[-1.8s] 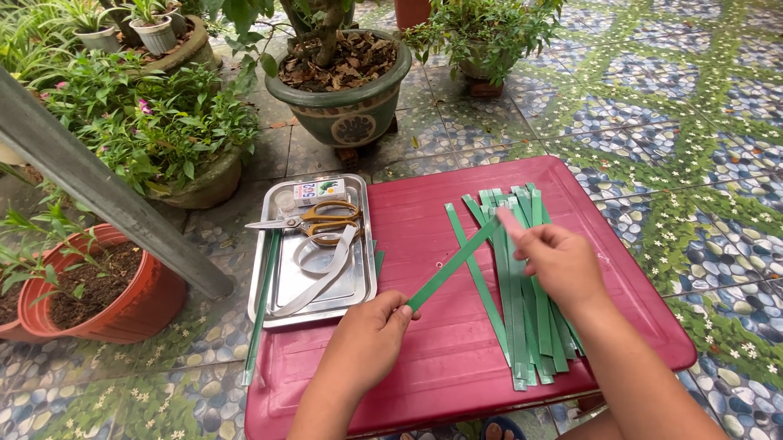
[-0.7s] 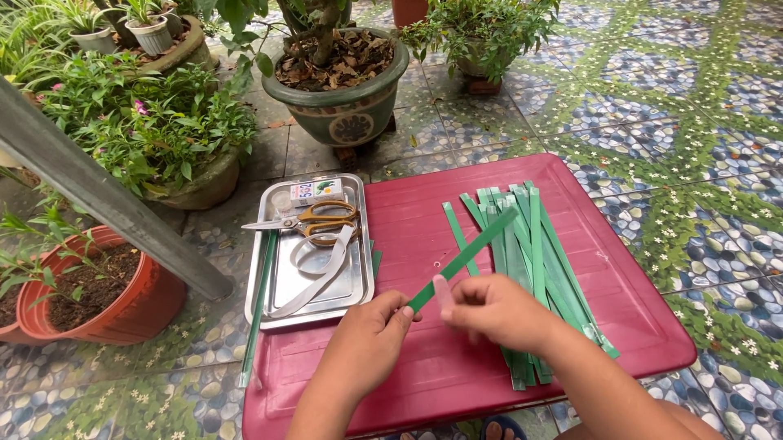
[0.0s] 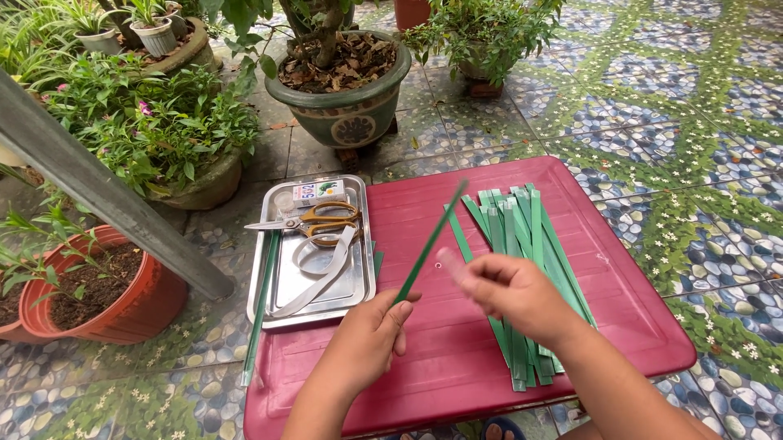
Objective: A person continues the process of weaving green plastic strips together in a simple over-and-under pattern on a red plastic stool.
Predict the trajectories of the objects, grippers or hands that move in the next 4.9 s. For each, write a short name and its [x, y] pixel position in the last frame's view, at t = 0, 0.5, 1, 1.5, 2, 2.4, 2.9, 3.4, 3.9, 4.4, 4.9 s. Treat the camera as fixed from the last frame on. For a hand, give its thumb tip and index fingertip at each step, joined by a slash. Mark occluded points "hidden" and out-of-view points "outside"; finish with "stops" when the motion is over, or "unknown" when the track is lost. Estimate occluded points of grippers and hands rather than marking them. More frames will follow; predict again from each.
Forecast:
small pink nail file: [455, 268] [523, 214] [469, 246] [439, 285] [446, 285] [493, 229] [451, 292] [502, 249] [501, 227] [487, 240] [445, 286]
green plastic strip: [416, 269] [445, 272] [436, 280] [440, 273] [446, 274] [425, 253] [352, 298] [415, 286] [437, 280] [440, 286] [442, 274]
left hand: [406, 305]/[425, 299] [410, 314]/[424, 337] [412, 316]/[422, 339] [415, 316]/[423, 339] [416, 318]/[426, 341] [409, 299]/[426, 312] [403, 284]/[413, 277] [311, 288]/[414, 277] [407, 321]/[427, 332] [413, 318]/[420, 342] [411, 317]/[417, 340]
right hand: [455, 271]/[481, 298] [522, 221]/[517, 239] [464, 248]/[481, 275] [433, 289]/[457, 309] [449, 291]/[467, 312] [496, 244]/[494, 259] [457, 298]/[464, 313] [505, 255]/[519, 273] [504, 239]/[504, 241] [481, 237]/[483, 261] [442, 289]/[452, 309]

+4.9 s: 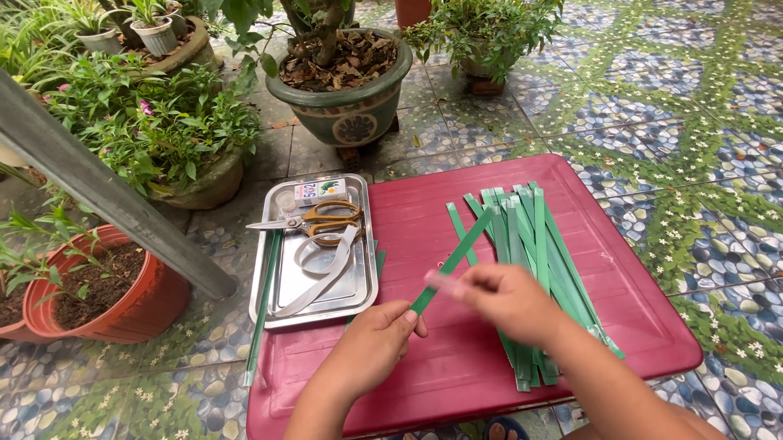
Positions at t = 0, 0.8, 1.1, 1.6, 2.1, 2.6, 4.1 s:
small pink nail file: [447, 285] [523, 218] [432, 300] [485, 244] [511, 221] [501, 227] [441, 277]
green plastic strip: [443, 273] [446, 272] [451, 273] [420, 276] [445, 278] [444, 280] [440, 303]
left hand: [412, 316]/[419, 339] [410, 314]/[417, 340] [416, 317]/[421, 339] [411, 308]/[417, 326] [417, 318]/[432, 340] [417, 320]/[428, 343] [442, 322]/[456, 333]
right hand: [443, 287]/[453, 308] [524, 228]/[531, 249] [431, 303]/[466, 320] [487, 253]/[499, 276] [515, 232]/[518, 249] [495, 221]/[505, 252] [443, 283]/[449, 302]

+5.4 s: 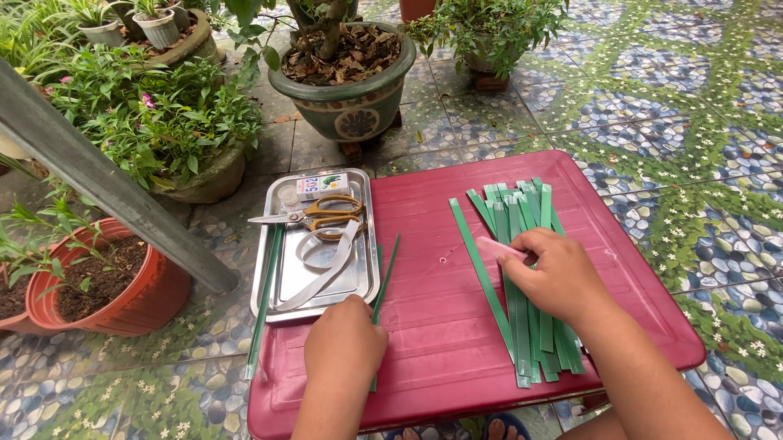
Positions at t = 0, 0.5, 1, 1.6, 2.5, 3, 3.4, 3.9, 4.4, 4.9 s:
small pink nail file: [499, 249] [441, 286] [509, 223] [515, 220] [445, 275] [461, 261] [483, 238] [459, 260] [452, 269] [445, 284]
green plastic strip: [378, 306] [430, 283] [437, 281] [440, 279] [440, 283] [425, 277] [433, 280] [440, 282] stops
left hand: [363, 334]/[363, 326] [405, 317]/[421, 307] [411, 307]/[423, 306] [413, 308]/[426, 308] [414, 310]/[427, 305] [415, 301]/[421, 328] [415, 309]/[436, 319] [420, 316]/[434, 331] [422, 312]/[437, 329] [427, 314]/[441, 330]
right hand: [504, 256]/[516, 267] [442, 290]/[459, 311] [514, 234]/[515, 249] [517, 234]/[520, 253] [437, 277]/[471, 305] [464, 270]/[478, 290] [486, 247]/[494, 266] [463, 267]/[476, 286] [456, 278]/[462, 294] [438, 287]/[480, 308]

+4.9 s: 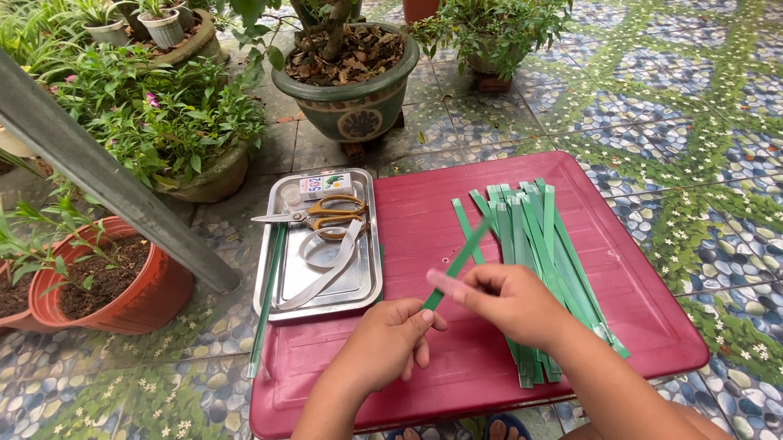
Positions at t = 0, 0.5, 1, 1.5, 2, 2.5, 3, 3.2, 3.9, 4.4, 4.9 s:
small pink nail file: [448, 285] [482, 295] [474, 298] [449, 288] [450, 294] [525, 219] [501, 235] [499, 234] [446, 283] [506, 230] [518, 220]
green plastic strip: [447, 281] [471, 343] [456, 299] [427, 281] [448, 268] [451, 282] [451, 284] [446, 282] [448, 274] [424, 270] [440, 279]
left hand: [429, 314]/[443, 330] [446, 355]/[443, 373] [393, 280]/[401, 276] [464, 320]/[446, 306] [427, 310]/[448, 313] [420, 315]/[436, 334] [420, 317]/[434, 336] [415, 315]/[432, 335] [415, 315]/[430, 335] [404, 293]/[421, 306] [419, 308]/[419, 324]
right hand: [441, 288]/[482, 309] [502, 308]/[479, 322] [484, 311]/[491, 320] [454, 300]/[452, 310] [452, 302]/[457, 314] [527, 227]/[526, 246] [492, 229]/[511, 271] [500, 245]/[499, 264] [443, 290]/[470, 314] [505, 239]/[515, 272] [521, 237]/[516, 251]

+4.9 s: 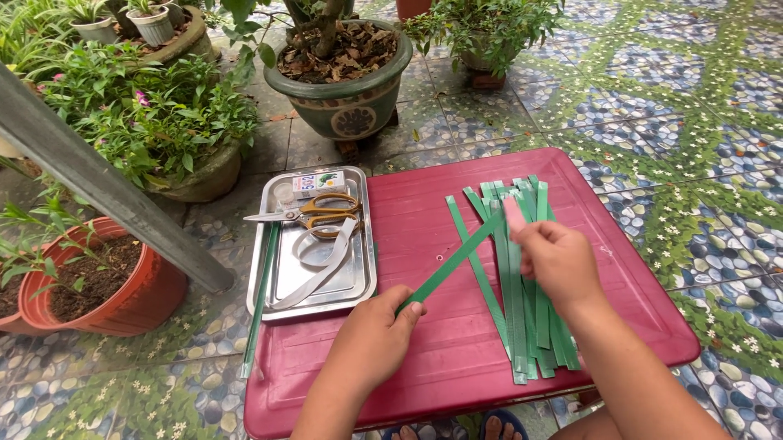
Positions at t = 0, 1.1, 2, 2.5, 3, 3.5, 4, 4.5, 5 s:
small pink nail file: [515, 218] [514, 222] [458, 262] [510, 249] [490, 251] [437, 294] [492, 234] [501, 230] [473, 252]
green plastic strip: [438, 276] [438, 281] [448, 292] [517, 270] [517, 263] stops
green plastic strip: hidden hidden [373, 311] [375, 314] [395, 317] [429, 280] [432, 280] [435, 280] [435, 286]
left hand: [417, 306]/[417, 321] [421, 307]/[422, 322] [441, 318]/[447, 303] [364, 335]/[360, 324] [383, 337]/[386, 334] [410, 304]/[418, 307] [406, 303]/[423, 312] [409, 304]/[424, 312] [413, 307]/[426, 316]
right hand: [518, 234]/[514, 248] [520, 234]/[516, 250] [461, 276]/[464, 293] [501, 246]/[524, 275] [487, 255]/[507, 279] [441, 304]/[458, 318] [493, 243]/[493, 266] [502, 238]/[513, 267] [469, 266]/[490, 291]

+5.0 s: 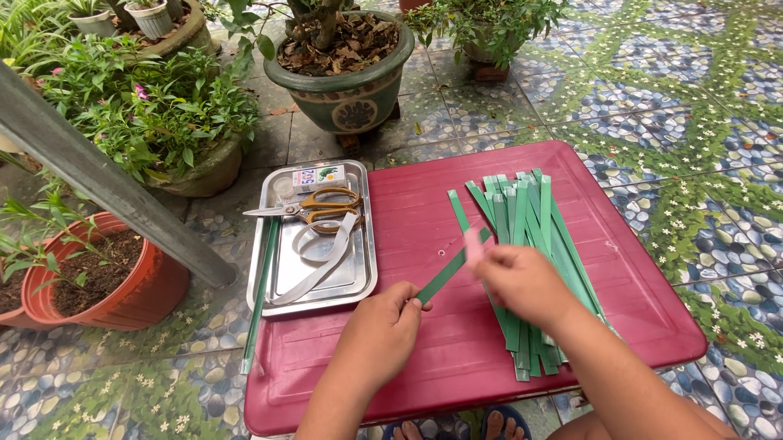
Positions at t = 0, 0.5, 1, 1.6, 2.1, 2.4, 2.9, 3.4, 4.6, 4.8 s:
small pink nail file: [475, 248] [473, 245] [445, 275] [441, 277] [439, 278] [515, 215] [522, 214] [453, 269] [505, 220] [434, 287]
green plastic strip: [437, 282] [438, 284] [440, 274] [436, 280] [436, 280] [433, 278] [439, 296] [459, 284] [433, 279] [440, 276]
left hand: [415, 303]/[428, 312] [416, 304]/[431, 312] [421, 295]/[428, 284] [424, 302]/[425, 303] [422, 301]/[424, 302] [416, 301]/[421, 302] [414, 307]/[422, 313] [402, 278]/[392, 247] [417, 299]/[435, 311] [421, 301]/[437, 310]
right hand: [471, 262]/[492, 287] [475, 258]/[490, 284] [449, 289]/[480, 308] [434, 282]/[470, 313] [446, 290]/[462, 311] [519, 225]/[520, 249] [526, 225]/[539, 250] [463, 282]/[458, 299] [505, 236]/[508, 257] [443, 293]/[448, 315]

